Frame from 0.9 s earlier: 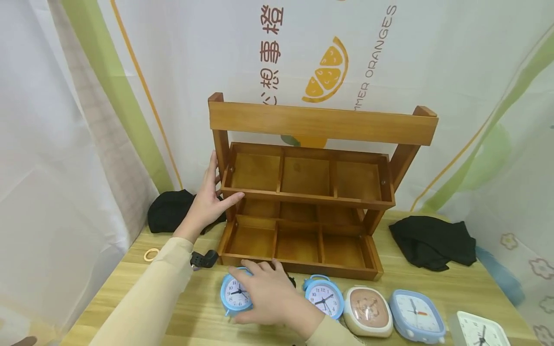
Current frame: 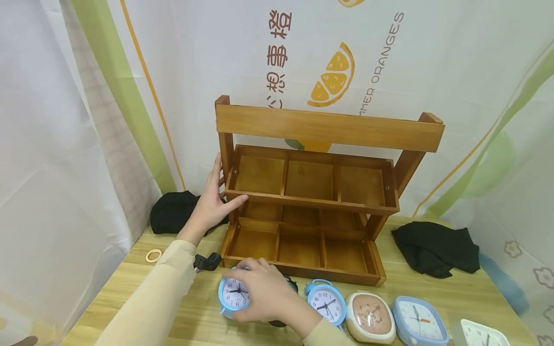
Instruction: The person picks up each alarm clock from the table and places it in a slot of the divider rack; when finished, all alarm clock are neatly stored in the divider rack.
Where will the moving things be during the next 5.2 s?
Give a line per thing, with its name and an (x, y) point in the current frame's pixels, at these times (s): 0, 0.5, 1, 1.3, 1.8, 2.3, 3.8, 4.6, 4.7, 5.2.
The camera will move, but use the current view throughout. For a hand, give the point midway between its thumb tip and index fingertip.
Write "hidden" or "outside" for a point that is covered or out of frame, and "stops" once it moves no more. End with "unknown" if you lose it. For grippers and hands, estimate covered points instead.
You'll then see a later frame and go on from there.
light blue twin-bell alarm clock: (235, 293) (235, 292) (235, 285) (251, 254) (256, 241) (257, 246) (261, 246) stops
black twin-bell alarm clock: (279, 301) (279, 301) (279, 301) (279, 301) (279, 301) (279, 301) (284, 301) (289, 282) (295, 273) (307, 245)
right hand: (223, 298) (227, 301) (223, 291) (238, 259) (246, 243) (247, 246) (272, 308) (278, 284) (283, 274) (299, 245)

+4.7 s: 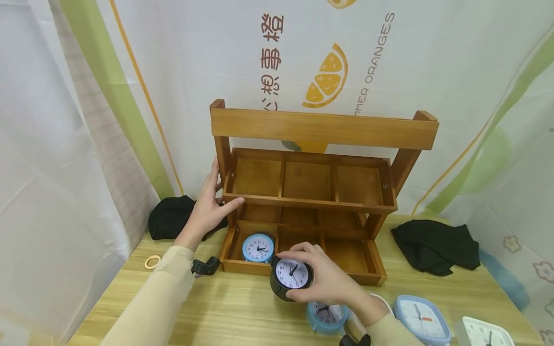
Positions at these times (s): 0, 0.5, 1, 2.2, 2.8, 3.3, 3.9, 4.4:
black twin-bell alarm clock: (292, 275) (305, 247) (303, 248) (302, 252) stops
light blue twin-bell alarm clock: (327, 310) (327, 310) (327, 310) (327, 310) (327, 309) (327, 310) (345, 284) (351, 256)
right hand: (281, 277) (297, 247) (296, 249) (308, 279) (318, 316) (315, 315) (336, 285) (345, 257)

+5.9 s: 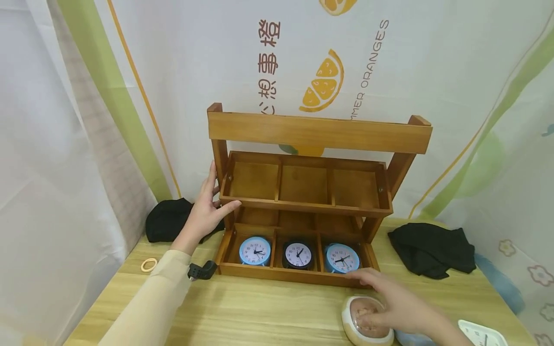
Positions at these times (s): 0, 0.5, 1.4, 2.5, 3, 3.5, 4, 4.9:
cream alarm clock with pinkish-brown face: (368, 319) (368, 321) (356, 298) (261, 182) (254, 181) stops
right hand: (350, 299) (354, 322) (349, 303) (253, 185) (246, 185) (248, 191) (282, 235) (406, 326)

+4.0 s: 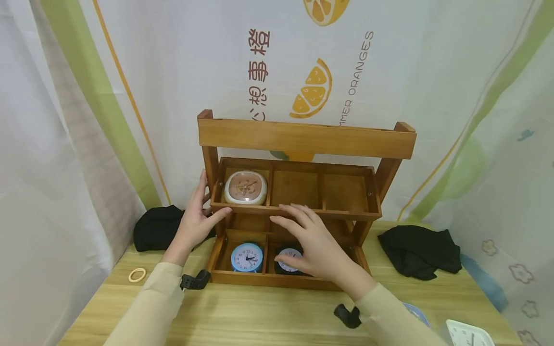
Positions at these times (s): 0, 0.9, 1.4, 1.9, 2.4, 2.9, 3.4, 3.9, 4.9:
blue square alarm clock: (411, 321) (407, 325) (409, 324) (393, 291) (347, 219) (309, 186) (297, 187) stops
right hand: (273, 240) (397, 328) (401, 327) (390, 300) (343, 229) (302, 193) (291, 196) (290, 197) (405, 277)

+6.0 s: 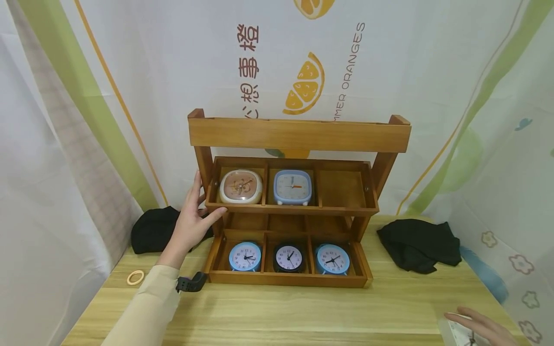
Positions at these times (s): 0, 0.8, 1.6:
white square alarm clock: (467, 334) (437, 273) (351, 189)
right hand: (451, 331) (423, 278) (338, 191)

